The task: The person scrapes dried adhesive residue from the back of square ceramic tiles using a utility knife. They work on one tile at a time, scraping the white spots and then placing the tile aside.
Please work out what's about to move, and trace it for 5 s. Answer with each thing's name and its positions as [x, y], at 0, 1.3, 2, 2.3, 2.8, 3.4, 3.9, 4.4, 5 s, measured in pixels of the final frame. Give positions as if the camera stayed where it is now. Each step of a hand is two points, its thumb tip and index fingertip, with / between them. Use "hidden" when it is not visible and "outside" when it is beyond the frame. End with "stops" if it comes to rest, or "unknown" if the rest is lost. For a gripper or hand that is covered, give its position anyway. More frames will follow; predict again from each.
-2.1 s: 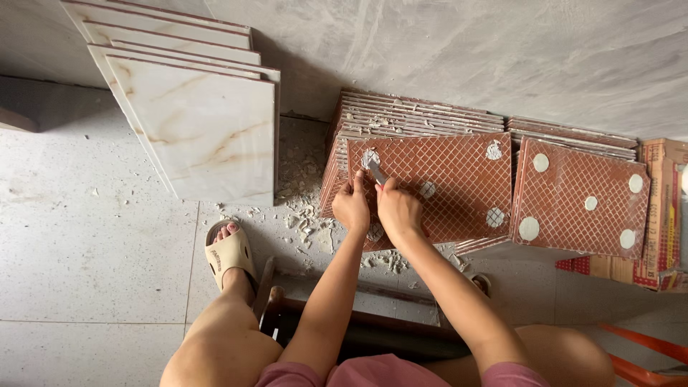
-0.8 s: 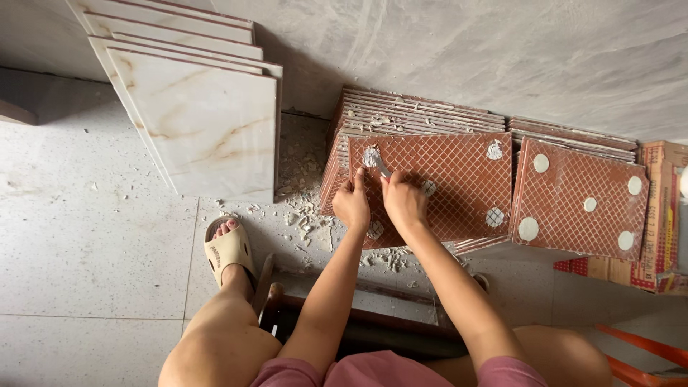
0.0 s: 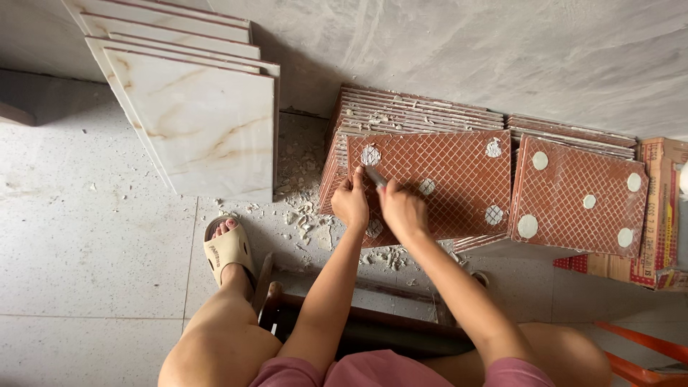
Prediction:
right hand: [382, 190]/[393, 198] [383, 184]/[395, 191] [380, 180]/[393, 188] [380, 179]/[393, 183] [379, 182]/[392, 184] [380, 170]/[391, 179] [380, 185]/[391, 195] [388, 185]/[401, 191] [384, 193]/[398, 192]

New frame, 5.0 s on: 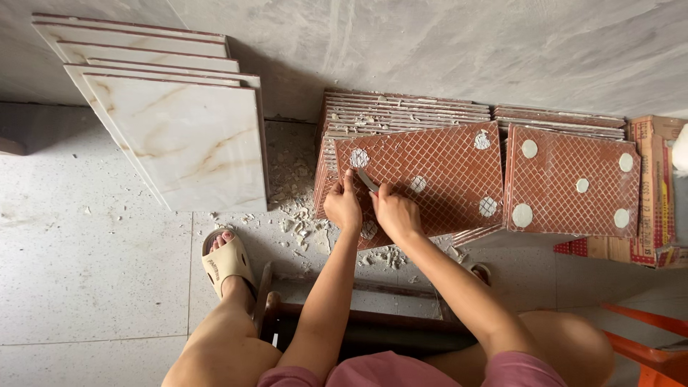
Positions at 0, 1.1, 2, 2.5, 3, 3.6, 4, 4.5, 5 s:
brown-backed ceramic tile: [419, 184] [422, 184] [425, 180] [423, 181] [424, 182] [422, 187] [417, 189] [421, 184] [458, 134]
red utility knife: [371, 186] [377, 181] [379, 167] [375, 173] [380, 176] [488, 216] [472, 240] [485, 243] [614, 182]
left hand: [348, 172]/[353, 193] [350, 171]/[352, 189] [349, 171]/[353, 190] [349, 169]/[354, 192] [350, 169]/[348, 185] [351, 173]/[347, 185] [352, 176]/[345, 191] [340, 170]/[332, 188] [333, 174]/[355, 186]
right hand: [378, 194]/[391, 191] [379, 187]/[393, 189] [377, 175]/[390, 182] [376, 176]/[390, 182] [381, 181]/[394, 183] [481, 203]/[474, 218] [494, 220]/[486, 223] [510, 215]/[505, 220] [585, 157]/[595, 165]

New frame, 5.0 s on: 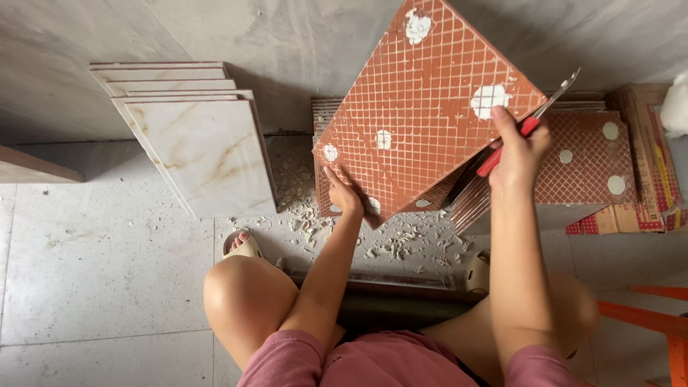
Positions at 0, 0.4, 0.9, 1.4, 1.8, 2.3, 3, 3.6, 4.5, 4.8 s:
brown-backed ceramic tile: [414, 116] [427, 90] [421, 78] [441, 77] [429, 83] [425, 82] [426, 85] [430, 77] [433, 77] [420, 67]
red utility knife: [527, 127] [556, 94] [554, 70] [568, 71] [561, 75] [549, 79] [554, 83] [555, 77] [557, 82] [540, 93]
left hand: [325, 168]/[350, 180] [347, 153]/[355, 158] [353, 138]/[334, 138] [438, 73]/[415, 26] [375, 151]/[339, 138] [380, 141]/[352, 143] [341, 123]/[325, 141] [418, 95]/[355, 73] [364, 11]/[373, 16] [356, 16]/[362, 9]
right hand: [498, 110]/[511, 116] [514, 84]/[528, 85] [515, 62]/[523, 58] [523, 65]/[537, 84] [522, 67]/[527, 69] [512, 67]/[522, 72] [517, 72]/[525, 75] [518, 69]/[526, 68] [525, 65]/[532, 73] [525, 83]/[563, 57]

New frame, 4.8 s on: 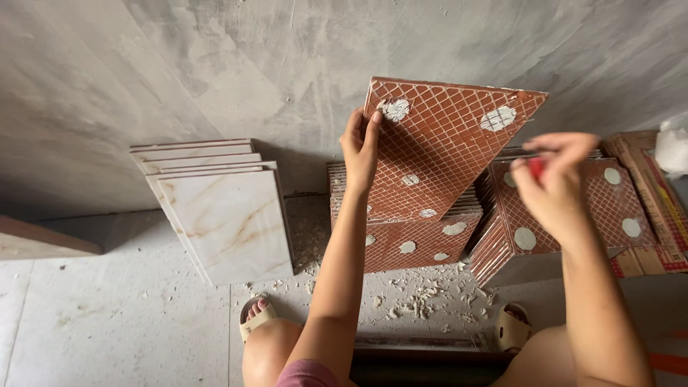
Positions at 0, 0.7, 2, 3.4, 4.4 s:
brown-backed ceramic tile: [432, 148] [411, 161] [398, 227] [385, 220] [378, 215]
red utility knife: [535, 168] [432, 110] [461, 212] [392, 166] [384, 166]
left hand: [377, 114]/[381, 107] [376, 122]/[381, 120] [405, 179]/[404, 175] [316, 248]/[321, 246] [319, 250]/[324, 249]
right hand: [521, 159]/[549, 140] [432, 117]/[461, 111] [456, 204]/[455, 207] [383, 179]/[394, 177] [374, 174]/[380, 171]

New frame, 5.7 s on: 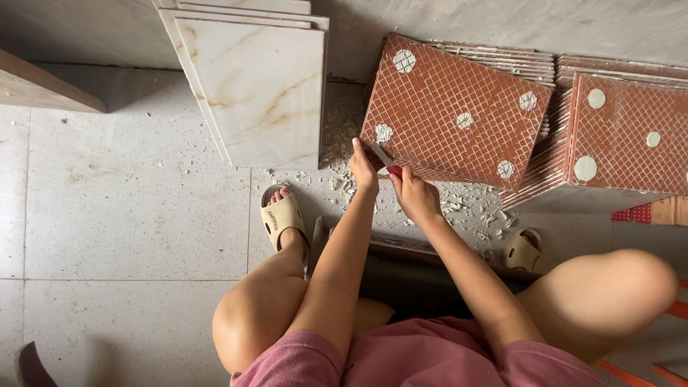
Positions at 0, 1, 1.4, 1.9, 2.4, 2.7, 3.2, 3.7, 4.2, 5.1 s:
right hand: [393, 178]/[403, 179] [390, 172]/[399, 184] [390, 169]/[397, 182] [393, 173]/[402, 183] [405, 180]/[418, 183] [406, 173]/[424, 175] [397, 172]/[413, 176] [397, 173]/[413, 179] [396, 173]/[408, 180] [395, 168]/[406, 178]

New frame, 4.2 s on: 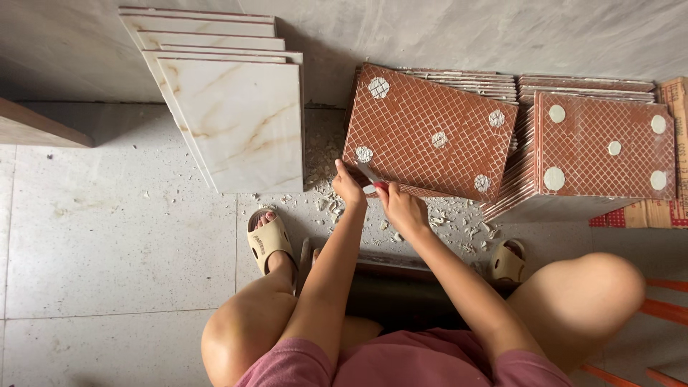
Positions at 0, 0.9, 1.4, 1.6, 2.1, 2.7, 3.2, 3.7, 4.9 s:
red utility knife: [378, 184] [380, 177] [374, 186] [382, 178] [377, 179] [383, 179] [402, 172] [401, 168] [394, 171]
right hand: [379, 189]/[392, 195] [378, 185]/[389, 194] [377, 188]/[393, 189] [381, 187]/[395, 193] [379, 185]/[389, 197] [384, 186]/[393, 195] [400, 181]/[416, 188] [398, 173]/[415, 170] [392, 177]/[411, 176]

